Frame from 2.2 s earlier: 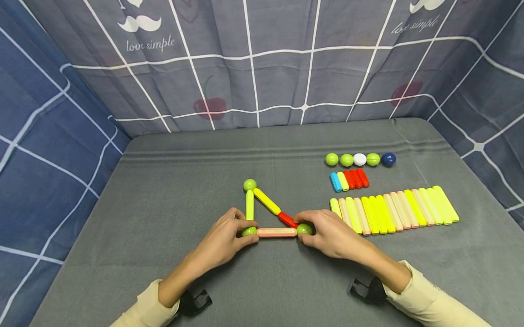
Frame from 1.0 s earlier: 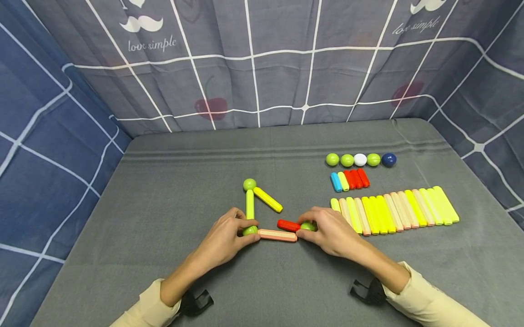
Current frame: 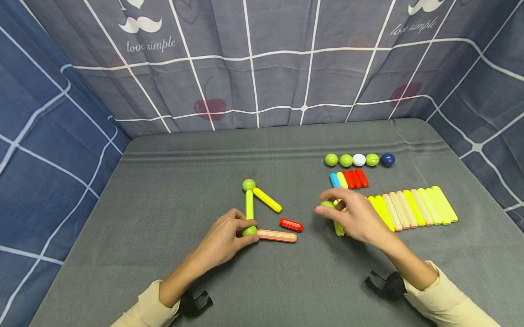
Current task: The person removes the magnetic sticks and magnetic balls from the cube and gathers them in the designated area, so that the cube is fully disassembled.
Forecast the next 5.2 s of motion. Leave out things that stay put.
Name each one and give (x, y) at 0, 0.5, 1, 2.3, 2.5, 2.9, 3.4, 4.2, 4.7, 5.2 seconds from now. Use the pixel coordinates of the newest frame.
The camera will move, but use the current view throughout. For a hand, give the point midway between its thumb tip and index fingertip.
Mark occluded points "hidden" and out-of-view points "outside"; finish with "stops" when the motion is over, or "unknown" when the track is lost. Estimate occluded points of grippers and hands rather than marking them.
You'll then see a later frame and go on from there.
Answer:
green magnetic ball: (327, 207) (408, 155) (402, 160) stops
short red magnetic stick: (291, 225) (291, 225) (291, 225) (289, 223) (289, 223) (290, 224) (297, 215) (374, 177) stops
right hand: (319, 207) (408, 151) (405, 155) (289, 230) (289, 230) (287, 225) (296, 218) (373, 175) (371, 173) (349, 190)

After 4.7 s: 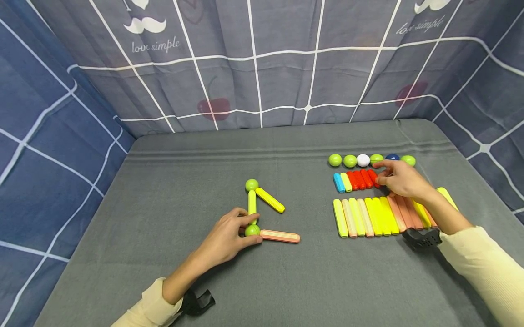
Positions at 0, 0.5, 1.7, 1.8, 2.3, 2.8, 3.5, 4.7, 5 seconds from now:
long pink magnetic stick: (280, 236) (280, 236) (280, 239) (280, 239) (291, 242) (314, 227) (333, 217) stops
right hand: (376, 174) (353, 191) (280, 243) (279, 243) (290, 245) (310, 225) (327, 214) (277, 210) (266, 208)

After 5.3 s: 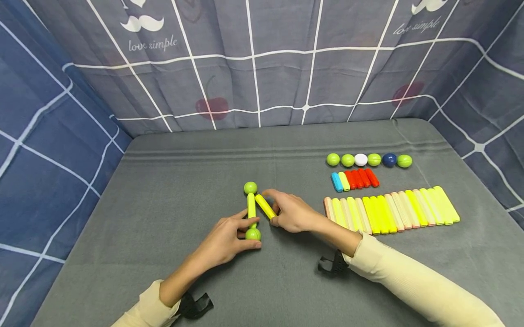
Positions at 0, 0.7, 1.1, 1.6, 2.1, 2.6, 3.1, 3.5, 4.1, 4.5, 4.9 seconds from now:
green magnetic ball: (253, 235) (254, 235) (254, 236) (253, 236) (260, 242) (271, 234) (284, 224) (284, 222) (292, 220) (297, 212) (310, 176)
green magnetic ball: (251, 188) (252, 188) (252, 188) (252, 189) (242, 195) (233, 202) (234, 210) (232, 213) (241, 219) (246, 220) (246, 220)
long yellow magnetic stick: (266, 207) (328, 191) (432, 183) (443, 193) (454, 202) stops
long pale lime magnetic stick: (251, 210) (253, 210) (253, 210) (252, 210) (250, 218) (252, 217) (259, 217) (260, 218) (266, 220) (271, 216) (271, 218)
left hand: (258, 233) (259, 233) (259, 234) (258, 230) (259, 227) (258, 225) (261, 223) (262, 223) (245, 222) (249, 223) (250, 222)
right hand: (264, 209) (328, 194) (440, 182) unknown

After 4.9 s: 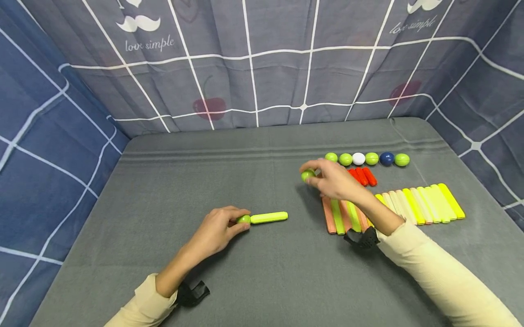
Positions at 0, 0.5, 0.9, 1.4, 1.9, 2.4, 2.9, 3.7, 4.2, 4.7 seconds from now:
green magnetic ball: (308, 175) (318, 162) stops
long pale lime magnetic stick: (269, 217) (269, 218) (269, 218) (274, 225) (274, 227) (295, 221) (345, 202) (465, 192) (463, 195) (460, 199)
right hand: (303, 178) (315, 159) (316, 158) (282, 220) (276, 233) (293, 224) (345, 201) (481, 185) unknown

